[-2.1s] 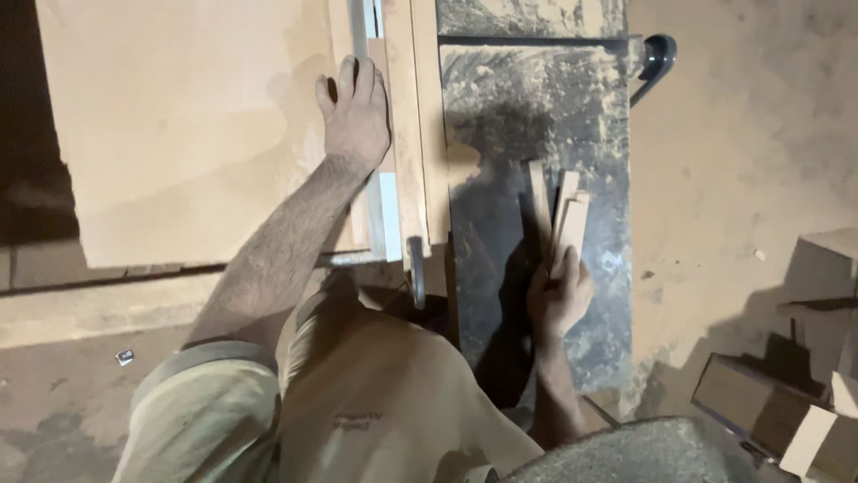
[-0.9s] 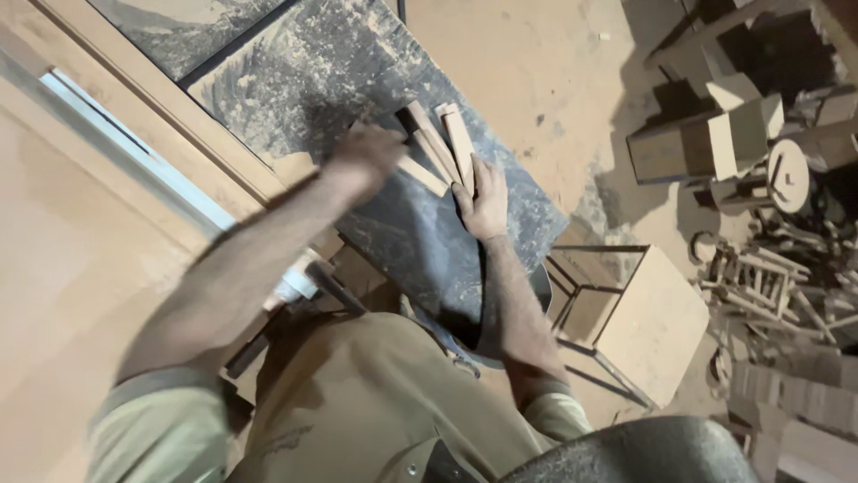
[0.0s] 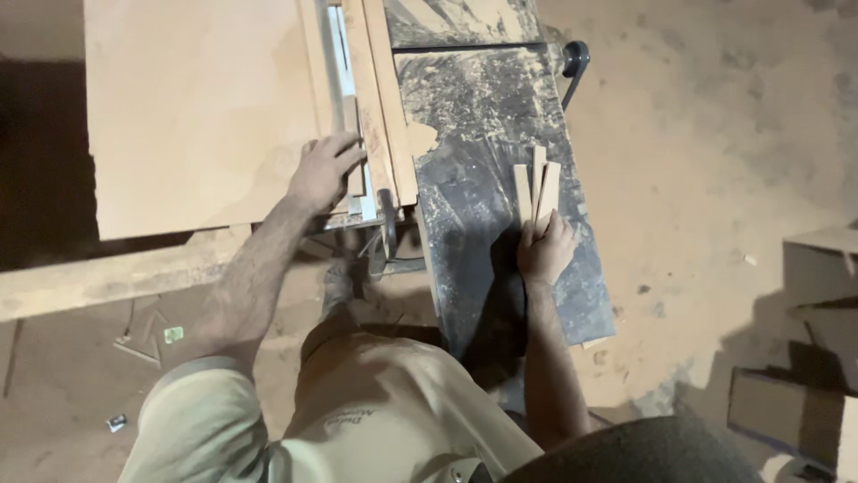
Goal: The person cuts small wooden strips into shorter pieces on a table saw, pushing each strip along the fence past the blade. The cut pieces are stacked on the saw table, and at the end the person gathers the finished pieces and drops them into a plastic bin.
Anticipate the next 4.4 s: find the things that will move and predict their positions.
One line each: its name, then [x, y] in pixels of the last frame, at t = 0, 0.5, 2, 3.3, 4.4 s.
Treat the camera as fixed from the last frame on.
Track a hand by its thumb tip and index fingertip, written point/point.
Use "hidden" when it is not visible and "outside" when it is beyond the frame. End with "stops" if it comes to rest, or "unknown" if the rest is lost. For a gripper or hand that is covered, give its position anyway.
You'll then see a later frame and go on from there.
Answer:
bunch of wooden strips: [538, 199] [541, 195] [543, 214] [558, 204] [558, 203]
short wooden strip: [353, 145] [363, 147] outside outside outside
short wooden strip: hidden hidden hidden [370, 169] [350, 91]
left hand: [342, 172]/[362, 148] [363, 153]/[365, 139] outside [388, 157]/[380, 151] [352, 98]/[351, 82]
right hand: [527, 220]/[555, 208] [533, 220]/[559, 207] [536, 243]/[557, 231] [552, 231]/[575, 214] [546, 209]/[562, 198]

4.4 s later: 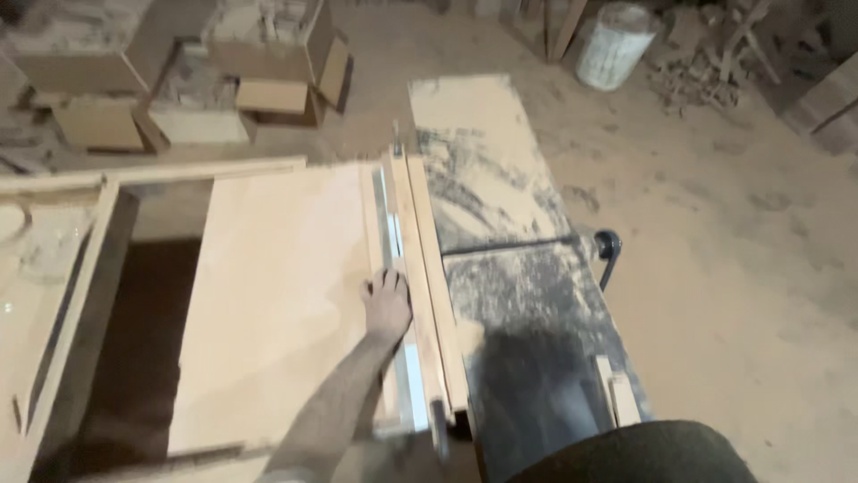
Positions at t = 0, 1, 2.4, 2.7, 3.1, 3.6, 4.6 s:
bunch of wooden strips: [618, 398] [612, 381] [600, 389] [600, 390] [595, 396] [596, 404] [548, 410]
short wooden strip: [404, 299] [387, 191] [393, 229] [393, 229] hidden hidden hidden
short wooden strip: hidden hidden [415, 343] [417, 341] [411, 300] [405, 257] [390, 211]
left hand: [403, 293]/[403, 279] [400, 174]/[393, 159] [419, 335]/[410, 327] [423, 368]/[414, 335] [418, 333]/[407, 294] [408, 276]/[400, 243] [542, 435]/[535, 410]
right hand: [607, 406]/[622, 393] [589, 433]/[611, 423] [590, 417]/[612, 400] [593, 420]/[613, 403] [595, 436]/[606, 421] [595, 445]/[609, 427] [548, 443]/[560, 427]

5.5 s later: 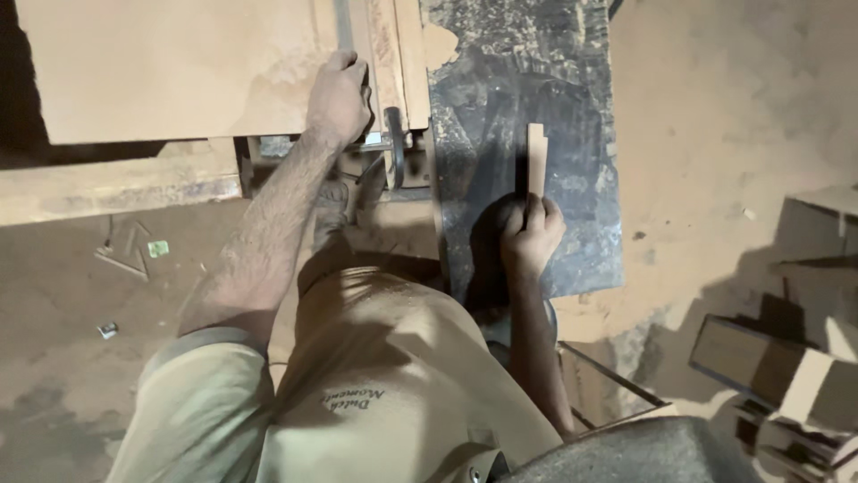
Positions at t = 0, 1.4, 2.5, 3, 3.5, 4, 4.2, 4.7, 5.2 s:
bunch of wooden strips: [536, 168] [501, 126] [527, 181] [520, 192] [519, 209] [463, 106] [371, 69] [380, 67] [364, 5]
short wooden strip: [367, 78] outside hidden hidden hidden hidden hidden hidden hidden
short wooden strip: hidden hidden [369, 53] [355, 1] outside outside outside hidden hidden
left hand: [365, 86]/[366, 67] outside [375, 85]/[365, 31] [362, 23]/outside outside outside outside [380, 100]/[374, 55] [363, 7]/outside
right hand: [522, 208]/[533, 195] [488, 173]/[497, 158] [520, 221]/[530, 209] [512, 239]/[521, 228] [512, 251]/[526, 239] [448, 168]/[460, 153] [372, 133]/[383, 112] [424, 165]/[443, 145] [501, 237]/[516, 231]

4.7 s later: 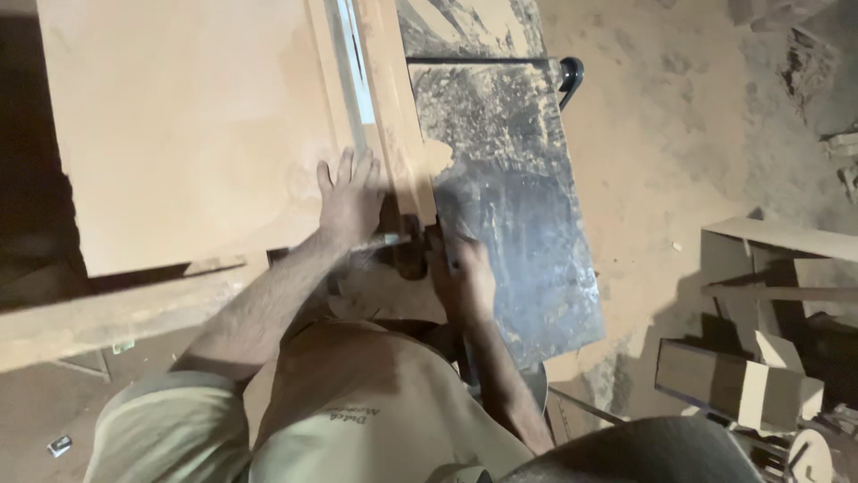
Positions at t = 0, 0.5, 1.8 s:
bunch of wooden strips: [377, 172] [357, 120] hidden
left hand: [378, 199]/[370, 162] [358, 123]/[352, 100] [498, 216]/[519, 197]
right hand: [430, 259]/[445, 240] [494, 307]/[506, 301] [445, 316]/[467, 310]

